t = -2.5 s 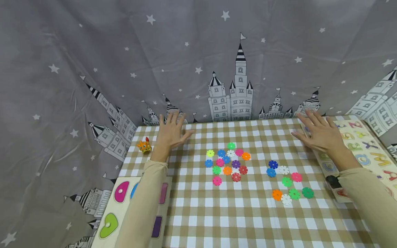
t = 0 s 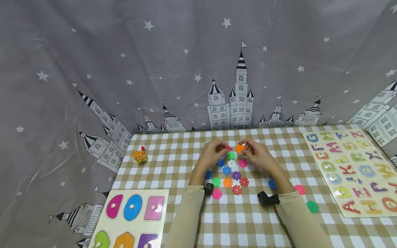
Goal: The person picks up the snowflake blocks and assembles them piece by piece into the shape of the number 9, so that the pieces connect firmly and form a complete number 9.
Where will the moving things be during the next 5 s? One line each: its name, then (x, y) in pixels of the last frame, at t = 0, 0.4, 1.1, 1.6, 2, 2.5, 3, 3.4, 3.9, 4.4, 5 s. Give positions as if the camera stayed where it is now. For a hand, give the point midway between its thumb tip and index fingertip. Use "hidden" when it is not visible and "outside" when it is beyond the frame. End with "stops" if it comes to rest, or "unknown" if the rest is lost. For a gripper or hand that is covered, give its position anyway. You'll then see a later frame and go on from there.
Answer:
orange snowflake block: (240, 149) (238, 149) (236, 150) (237, 151) (237, 150) (236, 150) stops
pink snowflake block: (243, 163) (243, 163) (243, 163) (243, 163) (243, 163) (243, 163) (243, 163) (243, 164) (240, 151) stops
right hand: (233, 148) (231, 148) (229, 149) (229, 149) (229, 149) (229, 149) (236, 160) (235, 163) (233, 153) stops

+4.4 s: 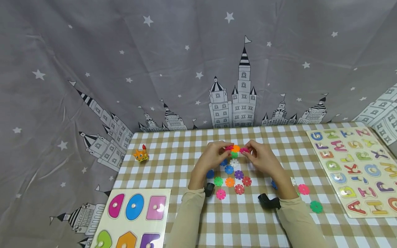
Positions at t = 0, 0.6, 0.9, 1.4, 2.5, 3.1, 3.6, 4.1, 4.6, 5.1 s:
pink snowflake block: (229, 148) (228, 150) (227, 150) (226, 150) (224, 152) (226, 152) (217, 150) (212, 150) stops
orange snowflake block: (236, 149) (236, 149) (235, 150) (233, 149) (230, 150) (233, 150) (222, 146) (217, 147) (215, 148) (218, 148)
pink snowflake block: (244, 149) (244, 149) (243, 150) (242, 150) (238, 152) (241, 148) (230, 147) (225, 147) (222, 148) (225, 150)
white snowflake block: (234, 163) (234, 163) (234, 163) (234, 163) (234, 163) (234, 163) (234, 163) (234, 163) (238, 165) (239, 154)
left hand: (225, 148) (227, 150) (228, 150) (227, 150) (227, 151) (230, 151) (222, 147) (217, 148) (215, 149) (218, 150)
right hand: (236, 152) (235, 152) (234, 152) (234, 153) (231, 153) (233, 150) (229, 158) (227, 164) (229, 165) (231, 153)

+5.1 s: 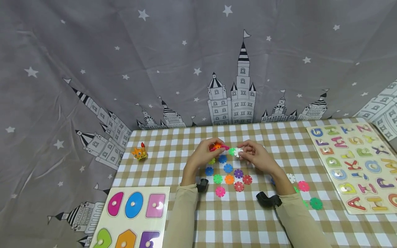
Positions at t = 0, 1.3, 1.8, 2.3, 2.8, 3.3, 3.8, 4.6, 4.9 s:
pink snowflake block: (212, 149) hidden hidden hidden hidden hidden (211, 163) stops
orange snowflake block: (217, 146) (220, 147) (221, 149) (211, 147) (208, 148) (208, 149) (212, 152) stops
pink snowflake block: (225, 147) (228, 147) (229, 148) (218, 145) (214, 147) (214, 148) (219, 151) stops
white snowflake block: (238, 152) (236, 148) (236, 147) (223, 144) (219, 145) (220, 145) (224, 149) stops
blue snowflake block: (228, 168) (228, 168) (228, 168) (228, 168) (228, 168) (230, 167) (237, 151) stops
right hand: (230, 150) (228, 147) (228, 147) (222, 160) (220, 168) (221, 166) (230, 151) stops

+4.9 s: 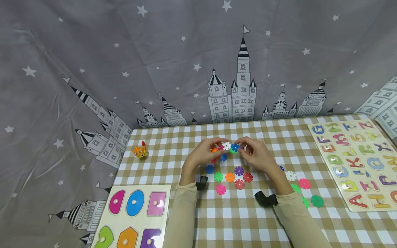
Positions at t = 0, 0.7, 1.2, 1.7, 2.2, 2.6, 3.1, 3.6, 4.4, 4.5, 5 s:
orange snowflake block: (214, 150) (216, 150) (218, 149) (219, 150) (217, 151) (214, 151) (215, 152) (216, 154) (218, 159) (218, 160) (219, 162)
purple snowflake block: (239, 171) (239, 171) (239, 171) (239, 171) (238, 171) (239, 168) (243, 156) (239, 149) stops
right hand: (229, 147) (230, 147) (230, 147) (231, 144) (229, 170) (231, 168) (233, 156) (231, 146) stops

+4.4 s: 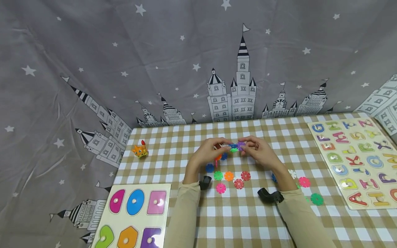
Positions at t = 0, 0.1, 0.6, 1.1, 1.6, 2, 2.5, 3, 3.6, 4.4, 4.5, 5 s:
pink snowflake block: (216, 163) (216, 163) (212, 164) (208, 165) (210, 167) (216, 169) (220, 170) stops
orange snowflake block: (218, 158) (218, 158) (219, 161) (206, 159) (206, 161) (212, 163) (215, 164) stops
white snowflake block: hidden hidden hidden hidden (209, 146) (215, 148) (218, 148) (220, 146) stops
blue snowflake block: (233, 146) (233, 146) (234, 146) (216, 142) (216, 145) (222, 147) (225, 146) (226, 145) stops
purple snowflake block: (241, 145) (241, 146) (239, 144) (221, 140) (221, 143) (227, 146) (230, 145) (230, 144) stops
orange snowflake block: (228, 176) (228, 176) (228, 176) (228, 176) (229, 174) (240, 146) (238, 145) (238, 144) (238, 145) (241, 141) stops
left hand: (224, 147) (224, 147) (224, 147) (208, 144) (213, 143) (219, 146) (223, 145) stops
right hand: (232, 143) (232, 144) (230, 143) (220, 169) (221, 173) (232, 147) (232, 145) (231, 144) (231, 145) (234, 140) stops

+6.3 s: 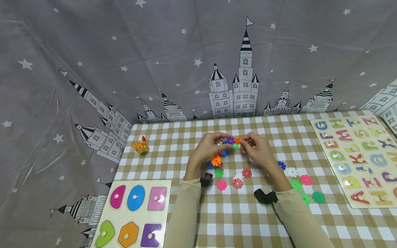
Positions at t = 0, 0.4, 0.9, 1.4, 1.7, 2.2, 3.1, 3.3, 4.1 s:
pink snowflake block: (221, 167) (224, 167) (224, 168) (223, 168) (222, 167) (221, 169) (223, 169) (222, 170) (230, 173)
orange snowflake block: (216, 161) (219, 161) (219, 162) (217, 163) (216, 161) (215, 163) (217, 164) (216, 164) (224, 169)
red snowflake block: (247, 173) (247, 173) (247, 173) (247, 173) (246, 173) (247, 154) (244, 141) stops
right hand: (233, 142) (234, 144) (233, 145) (232, 143) (235, 170) (236, 157) (235, 141) stops

